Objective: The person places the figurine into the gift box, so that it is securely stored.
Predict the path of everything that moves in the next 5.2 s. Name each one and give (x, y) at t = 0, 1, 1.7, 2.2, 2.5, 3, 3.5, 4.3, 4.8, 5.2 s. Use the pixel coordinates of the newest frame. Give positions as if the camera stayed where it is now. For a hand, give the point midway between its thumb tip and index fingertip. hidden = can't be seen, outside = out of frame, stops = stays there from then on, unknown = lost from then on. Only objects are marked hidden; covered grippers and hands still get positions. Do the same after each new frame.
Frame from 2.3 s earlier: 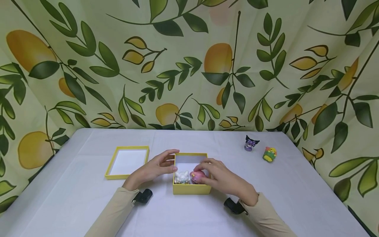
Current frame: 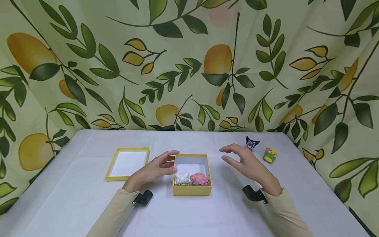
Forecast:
right hand: (223, 156) (253, 143) (265, 142) (269, 146) (270, 148) (271, 150) (273, 149) (270, 151) (267, 156) (268, 156)

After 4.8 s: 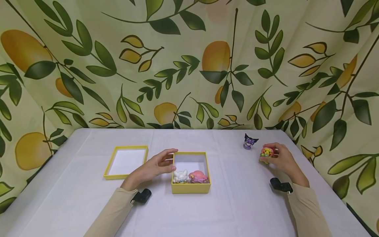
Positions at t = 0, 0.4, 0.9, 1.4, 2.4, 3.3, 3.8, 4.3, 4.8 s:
pink-haired figurine with green base: (266, 155) (267, 156) (266, 158) (265, 156) (260, 153) (249, 150) (242, 150) (237, 151) (230, 153)
right hand: (265, 153) (266, 153) (265, 155) (267, 154) (260, 151) (249, 149) (244, 149) (237, 150) (231, 152)

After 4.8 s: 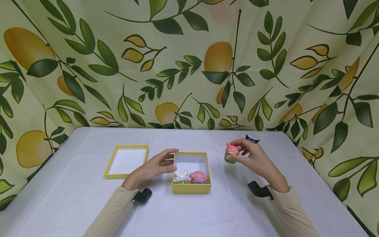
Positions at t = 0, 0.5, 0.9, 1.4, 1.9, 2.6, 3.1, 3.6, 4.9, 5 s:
pink-haired figurine with green base: (232, 153) (223, 155) (217, 156) (208, 157) (200, 160) (199, 161) stops
right hand: (232, 152) (223, 155) (217, 156) (208, 159) (198, 161) (196, 163) stops

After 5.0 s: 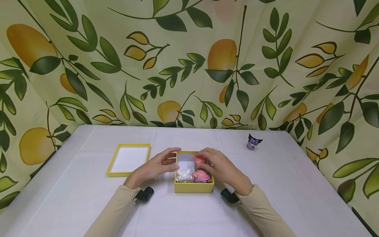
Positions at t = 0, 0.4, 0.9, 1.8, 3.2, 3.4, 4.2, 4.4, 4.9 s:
right hand: (197, 162) (197, 162) (198, 164) (200, 162) (200, 162) (202, 161) (213, 151) (217, 148) (229, 142)

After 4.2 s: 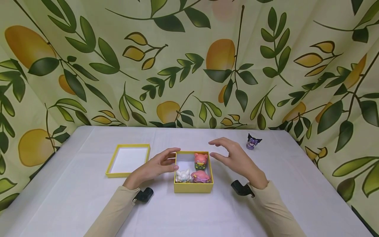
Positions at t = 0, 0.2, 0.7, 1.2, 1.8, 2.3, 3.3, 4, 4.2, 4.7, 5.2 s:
right hand: (212, 151) (217, 148) (229, 142) (238, 138) (245, 138) (251, 139) (254, 143) stops

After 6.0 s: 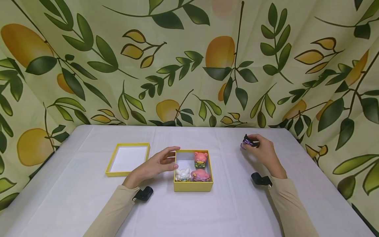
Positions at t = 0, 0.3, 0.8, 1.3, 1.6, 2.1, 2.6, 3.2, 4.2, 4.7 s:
purple figurine with black ears: (248, 142) (246, 142) (241, 142) (237, 141) (234, 141) (230, 141) (225, 143) (215, 147) (199, 156) (192, 153)
right hand: (249, 142) (246, 142) (241, 141) (236, 141) (234, 140) (230, 142) (225, 143) (216, 148) (198, 157) (190, 154)

